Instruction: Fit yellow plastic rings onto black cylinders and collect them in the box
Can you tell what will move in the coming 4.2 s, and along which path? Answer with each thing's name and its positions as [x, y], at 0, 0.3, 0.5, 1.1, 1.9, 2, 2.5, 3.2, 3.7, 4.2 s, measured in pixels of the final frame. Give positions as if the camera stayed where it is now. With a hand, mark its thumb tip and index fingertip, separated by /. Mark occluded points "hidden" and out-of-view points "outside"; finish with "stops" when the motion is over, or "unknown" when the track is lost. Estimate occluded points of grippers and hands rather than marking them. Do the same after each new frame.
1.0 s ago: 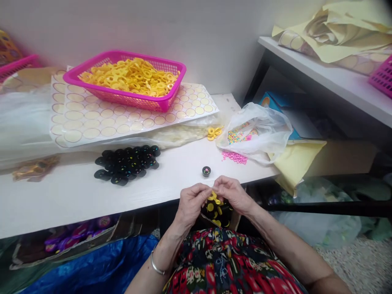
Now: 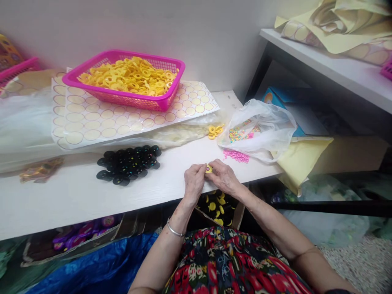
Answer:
yellow plastic ring with tab: [209, 169] [209, 171] [210, 172] [211, 174] [238, 198] [240, 197] [240, 207] [236, 212] [220, 204] hidden
left hand: [206, 165]/[209, 167] [206, 165]/[208, 168] [205, 165]/[207, 168] [218, 181]/[214, 172] [238, 205]/[242, 199] [238, 204]/[242, 197] [243, 212]/[246, 206] [239, 217]/[240, 210] [164, 172]/[156, 172] [163, 161]/[157, 164]
right hand: [208, 173]/[208, 172] [209, 163]/[207, 169] [207, 163]/[206, 168] [211, 166]/[212, 172] [235, 208]/[228, 189] [235, 205]/[231, 189] [239, 219]/[230, 197] [233, 218]/[223, 201] [217, 206]/[218, 200] [225, 194]/[224, 198]

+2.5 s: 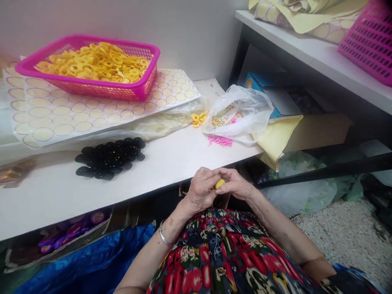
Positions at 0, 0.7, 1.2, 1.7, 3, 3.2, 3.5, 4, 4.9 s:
yellow plastic ring with tab: [220, 184] [218, 190] [207, 188] hidden hidden hidden hidden hidden hidden
black plastic cylinder: [140, 157] [140, 157] [140, 157] [139, 153] [191, 153] stops
left hand: [222, 188]/[226, 183] [221, 194]/[222, 187] [147, 162]/[139, 163] [146, 152]/[140, 156] [195, 156]/[192, 151] stops
right hand: [219, 193]/[211, 177] [214, 194]/[206, 182] [204, 190]/[205, 184] [209, 176]/[209, 181] [211, 148]/[210, 152] [211, 148]/[210, 152] [209, 149]/[207, 152] [192, 150]/[193, 155] [191, 118]/[193, 117]

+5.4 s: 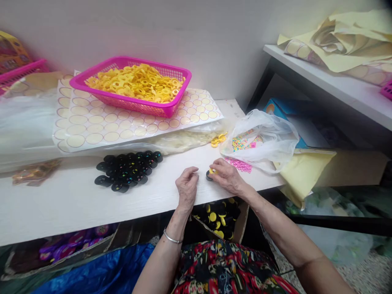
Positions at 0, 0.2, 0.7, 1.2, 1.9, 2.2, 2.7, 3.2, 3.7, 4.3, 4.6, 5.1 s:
black plastic cylinder: [209, 176] [209, 176] hidden hidden hidden hidden hidden [226, 210] hidden hidden hidden hidden
yellow plastic ring with tab: [211, 171] [209, 173] [214, 172] [213, 177] [218, 171] [218, 171] [220, 183] [233, 205] [237, 213] [239, 218] [233, 212] [226, 204]
left hand: [197, 175]/[198, 170] [199, 176]/[199, 172] [210, 171]/[211, 171] [212, 170]/[214, 171] [214, 168]/[211, 174] [216, 167]/[211, 173] [221, 191]/[221, 182] [235, 211]/[239, 205] [243, 222]/[244, 216] [246, 222]/[248, 223] [232, 217]/[240, 213] [167, 172]/[163, 166]
right hand: [212, 175]/[209, 171] [208, 178]/[206, 171] [209, 173]/[211, 166] [211, 167]/[210, 172] [209, 175]/[210, 173] [210, 174]/[212, 172] [218, 189]/[220, 185] [240, 223]/[228, 196] [245, 234]/[232, 209] [241, 234]/[226, 210] [234, 219]/[225, 205] [224, 206]/[223, 201]

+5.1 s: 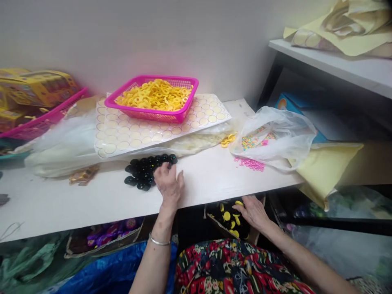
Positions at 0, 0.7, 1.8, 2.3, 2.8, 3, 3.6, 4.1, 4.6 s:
black plastic cylinder: [173, 158] [177, 157] [219, 172] stops
yellow plastic ring with tab: hidden hidden hidden hidden hidden hidden [222, 153] [220, 150] [218, 146]
left hand: [181, 172]/[178, 167] [179, 159]/[174, 160] [224, 177]/[220, 171] [221, 177]/[222, 175] [223, 178]/[221, 172] stops
right hand: [237, 205]/[236, 200] [250, 166]/[249, 169] [227, 166]/[225, 169] [221, 172]/[219, 175] [229, 149]/[227, 151] [226, 146]/[225, 145] [226, 149]/[223, 148] [219, 154]/[222, 151] [220, 149]/[221, 146]

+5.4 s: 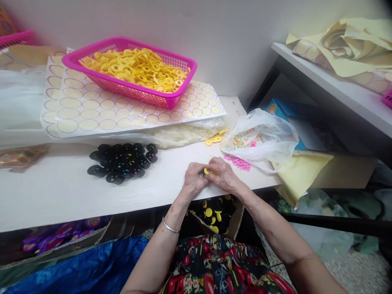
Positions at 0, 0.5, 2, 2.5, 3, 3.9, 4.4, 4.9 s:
yellow plastic ring with tab: [207, 171] [210, 170] [210, 169] [222, 181] [232, 200] [220, 215] [214, 223] hidden
left hand: [206, 178]/[208, 169] [206, 168]/[210, 170] [209, 165]/[208, 171] [227, 193]/[224, 181] [236, 204]/[240, 197] [222, 194]/[226, 193] [164, 163]/[157, 158] [163, 157]/[159, 157]
right hand: [208, 175]/[204, 174] [205, 176]/[206, 170] [204, 176]/[208, 174] [220, 191]/[218, 186] [231, 213]/[226, 187] [217, 197]/[214, 186] [210, 238]/[208, 222] [220, 217]/[219, 214]

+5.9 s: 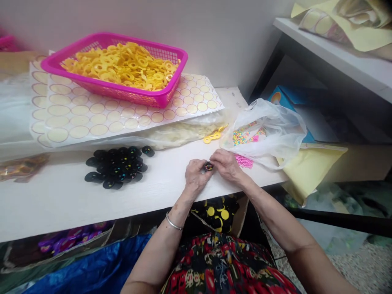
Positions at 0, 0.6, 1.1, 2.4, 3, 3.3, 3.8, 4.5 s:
yellow plastic ring with tab: [208, 140] [208, 140] [205, 138] [209, 166] [210, 166] [209, 166] [211, 168] [210, 170]
left hand: [211, 169]/[209, 166] [210, 170]/[208, 170] [208, 172]/[208, 165] [201, 165]/[202, 165] [207, 162]/[210, 164] stops
right hand: [211, 160]/[209, 164] [209, 167]/[208, 170] [206, 144]/[205, 141] [206, 172]/[206, 168] [207, 170]/[207, 169] [209, 162]/[204, 164] [210, 161]/[205, 164] [208, 162]/[208, 167]

